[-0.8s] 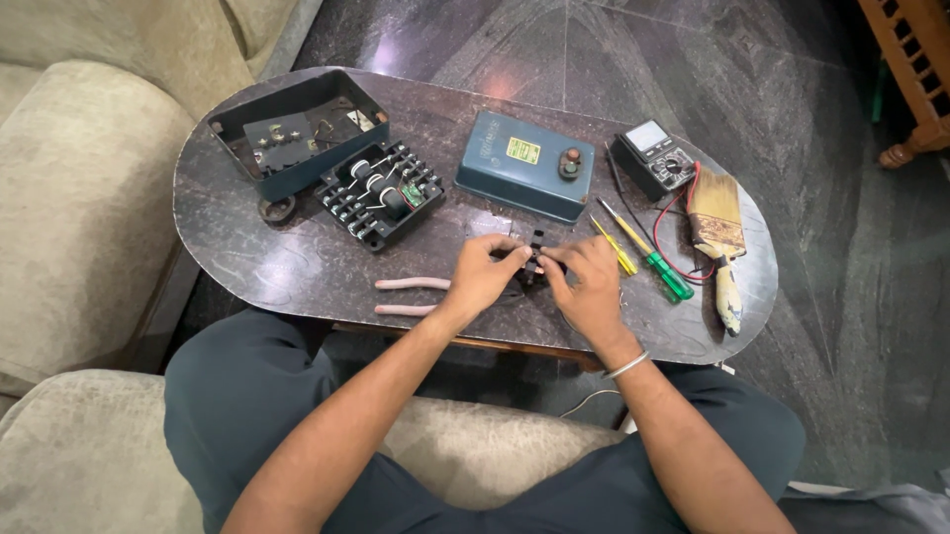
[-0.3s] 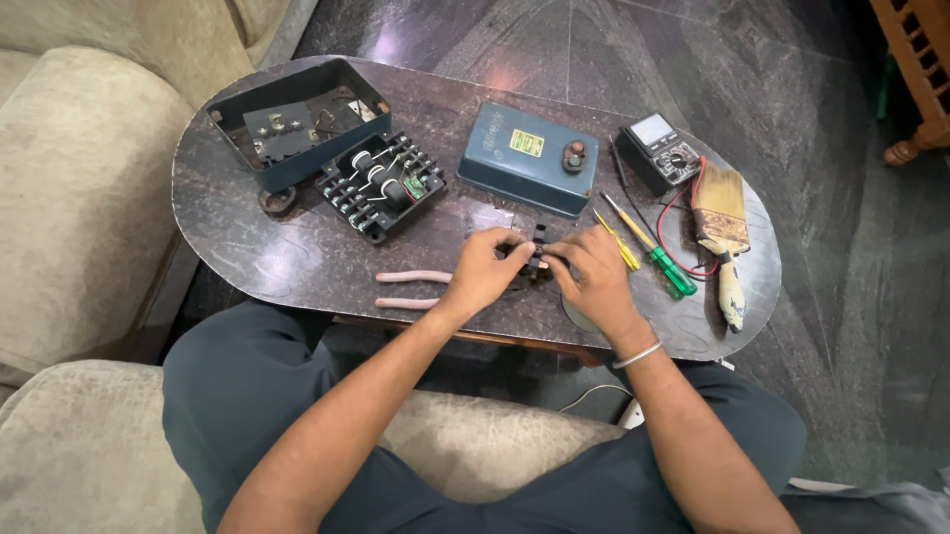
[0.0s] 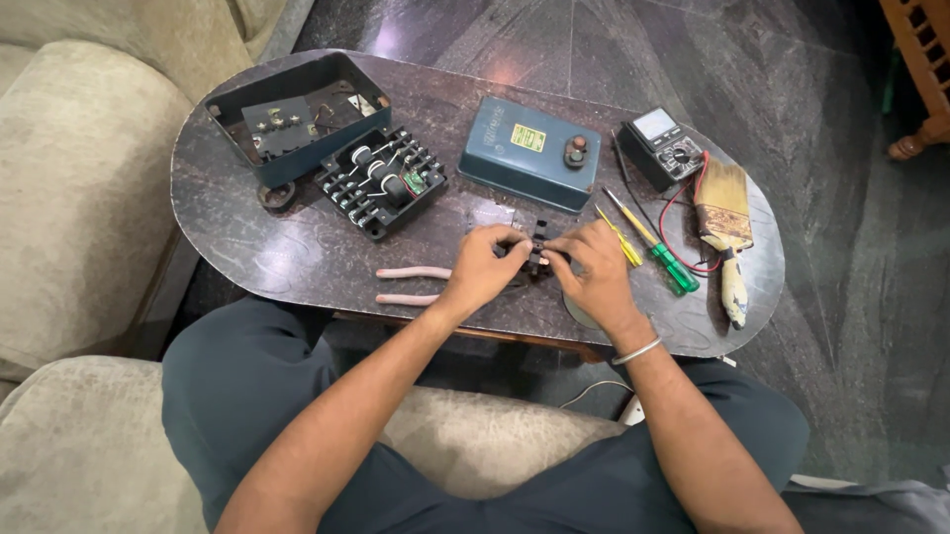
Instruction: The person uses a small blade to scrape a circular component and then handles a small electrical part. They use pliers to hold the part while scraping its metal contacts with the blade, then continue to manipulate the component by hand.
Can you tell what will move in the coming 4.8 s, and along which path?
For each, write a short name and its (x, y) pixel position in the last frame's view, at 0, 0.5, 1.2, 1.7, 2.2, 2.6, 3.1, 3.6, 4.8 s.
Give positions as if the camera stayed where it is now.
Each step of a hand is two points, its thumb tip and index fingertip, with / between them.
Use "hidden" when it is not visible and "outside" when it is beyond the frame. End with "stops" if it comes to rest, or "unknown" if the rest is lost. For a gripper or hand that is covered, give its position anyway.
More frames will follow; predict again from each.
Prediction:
small copper contact strip: hidden hidden hidden hidden hidden (609, 277) (608, 276) (610, 245) (535, 243)
right hand: (545, 256)/(550, 246) (547, 256)/(551, 244) (552, 254)/(552, 241) (553, 253)/(552, 239) (555, 253)/(554, 240) (611, 224)/(608, 217) (618, 282)/(619, 269) (619, 260)/(618, 254) (552, 246)/(547, 237)

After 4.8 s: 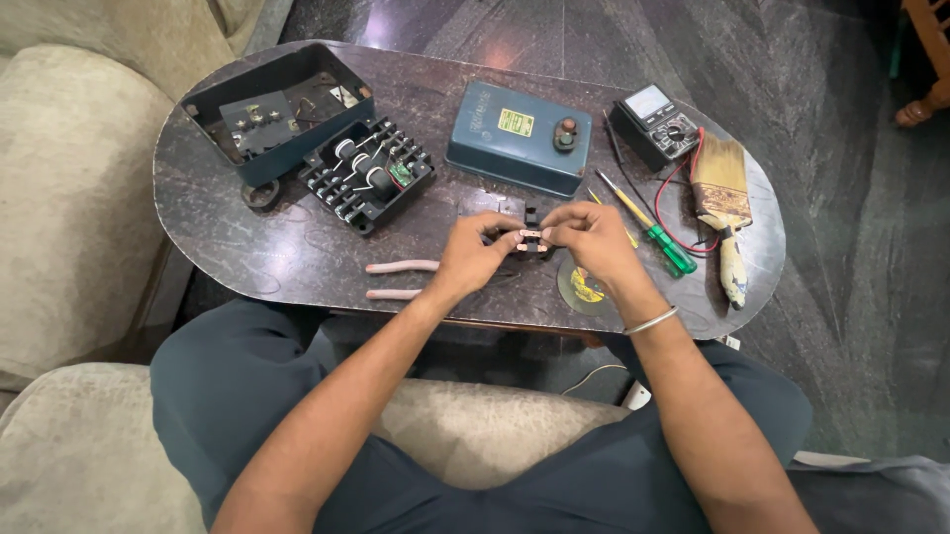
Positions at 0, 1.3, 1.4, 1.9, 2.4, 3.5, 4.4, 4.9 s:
small copper contact strip: (530, 233) (533, 236) (534, 233) (533, 233) (526, 232) (521, 219) stops
left hand: (518, 238)/(522, 226) (521, 236)/(521, 226) (521, 234)/(521, 224) (520, 235)/(522, 224) (504, 223)/(505, 211) (511, 240)/(503, 218) (511, 241)/(503, 212) (501, 246)/(495, 195)
right hand: (549, 235)/(543, 226) (547, 238)/(546, 233) (545, 235)/(543, 232) (547, 234)/(545, 227) (595, 210)/(591, 202) (619, 219)/(618, 213) (608, 233)/(622, 219) (568, 232)/(575, 209)

